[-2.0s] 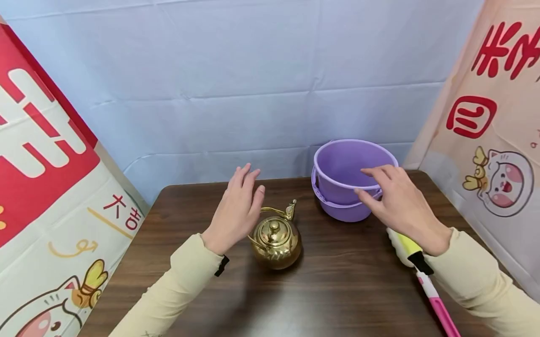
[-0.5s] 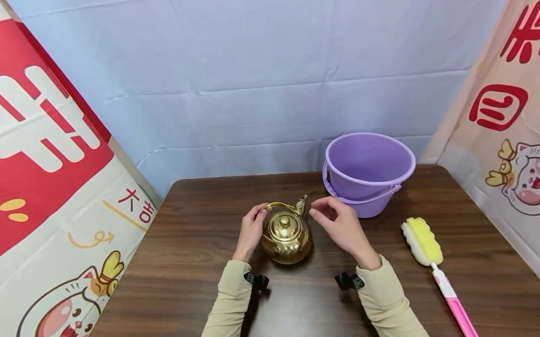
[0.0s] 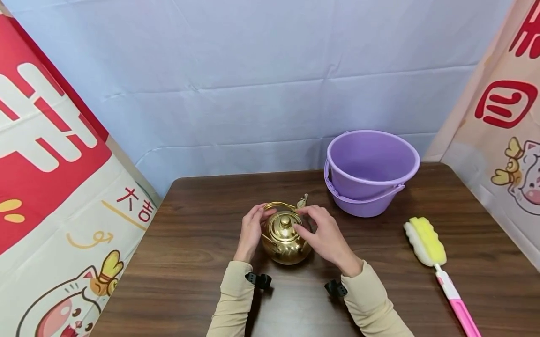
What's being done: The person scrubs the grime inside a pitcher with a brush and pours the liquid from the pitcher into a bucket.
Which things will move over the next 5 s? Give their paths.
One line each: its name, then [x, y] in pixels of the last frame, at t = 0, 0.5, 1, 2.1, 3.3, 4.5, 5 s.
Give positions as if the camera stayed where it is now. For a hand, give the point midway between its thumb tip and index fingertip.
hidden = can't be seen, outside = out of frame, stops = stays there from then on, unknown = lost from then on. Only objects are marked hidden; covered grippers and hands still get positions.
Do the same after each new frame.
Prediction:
gold teapot lid: [285, 227] [285, 226] [284, 225] [283, 225] [286, 223] [304, 216] [311, 217]
right hand: [300, 219] [289, 223] [290, 221] [289, 221] [291, 221] [315, 217] [323, 216]

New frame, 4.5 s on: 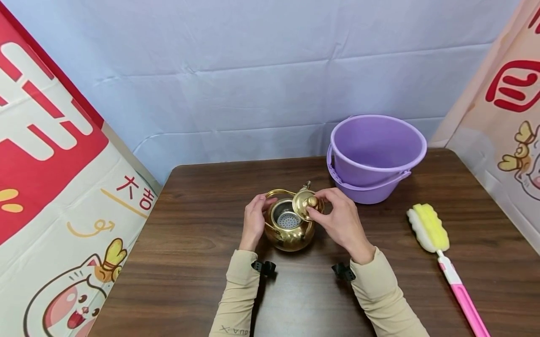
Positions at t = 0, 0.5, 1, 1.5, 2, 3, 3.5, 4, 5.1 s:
gold teapot lid: [307, 204] [314, 205] [326, 205] [335, 208] [334, 211] [333, 222] [333, 225] [334, 227] [343, 230]
right hand: [318, 205] [327, 204] [337, 204] [346, 206] [346, 209] [344, 219] [343, 222] [344, 223] [305, 218]

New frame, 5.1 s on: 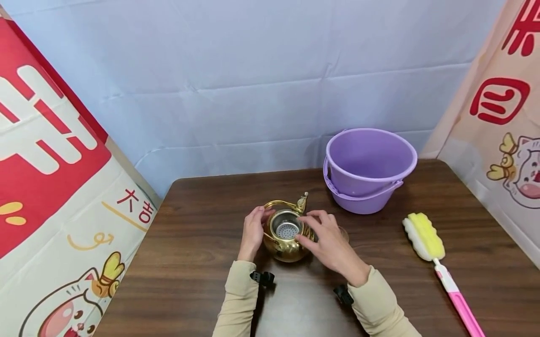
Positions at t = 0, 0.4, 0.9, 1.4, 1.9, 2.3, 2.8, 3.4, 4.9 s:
round metal tea strainer: [286, 226] [286, 226] [287, 225] [286, 225] [286, 225] [286, 219] [293, 218] [296, 219] [336, 222]
right hand: [303, 228] [295, 236] [296, 242] [295, 237] [294, 237] [294, 234] [301, 231] [305, 232] [346, 238]

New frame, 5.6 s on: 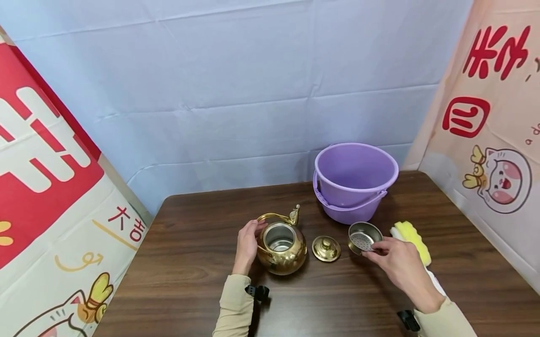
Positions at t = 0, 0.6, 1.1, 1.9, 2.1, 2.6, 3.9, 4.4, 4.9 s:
round metal tea strainer: [364, 238] [374, 245] [374, 248] [373, 251] stops
right hand: [370, 252] [380, 258] [381, 261] [381, 264] [382, 266] [382, 261] [400, 250] [436, 284] [441, 296]

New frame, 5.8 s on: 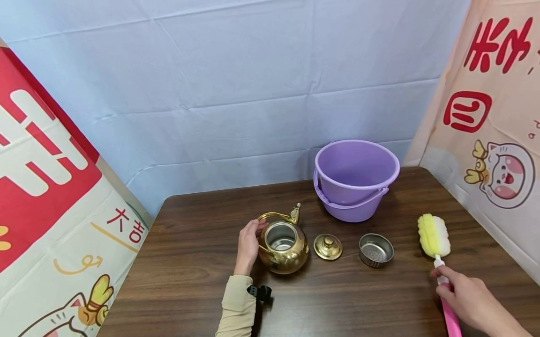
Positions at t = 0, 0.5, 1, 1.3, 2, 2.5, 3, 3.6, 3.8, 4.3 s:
sponge brush with pink handle: [440, 270] [431, 255] [448, 252] [458, 248] [460, 248] [449, 249] [433, 248] [403, 244] [398, 243] [371, 243]
right hand: [439, 279] [439, 265] [448, 249] [455, 246] [458, 246] [446, 247] [429, 244] [398, 238] [392, 237] [365, 237]

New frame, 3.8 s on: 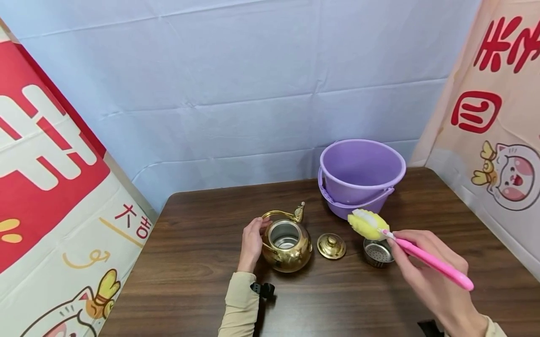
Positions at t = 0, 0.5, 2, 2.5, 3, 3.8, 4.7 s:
sponge brush with pink handle: [402, 243] [374, 243] [324, 235] [314, 228] [304, 231] [304, 235] [306, 235]
right hand: [396, 237] [368, 237] [321, 236] [311, 231] [303, 232] stops

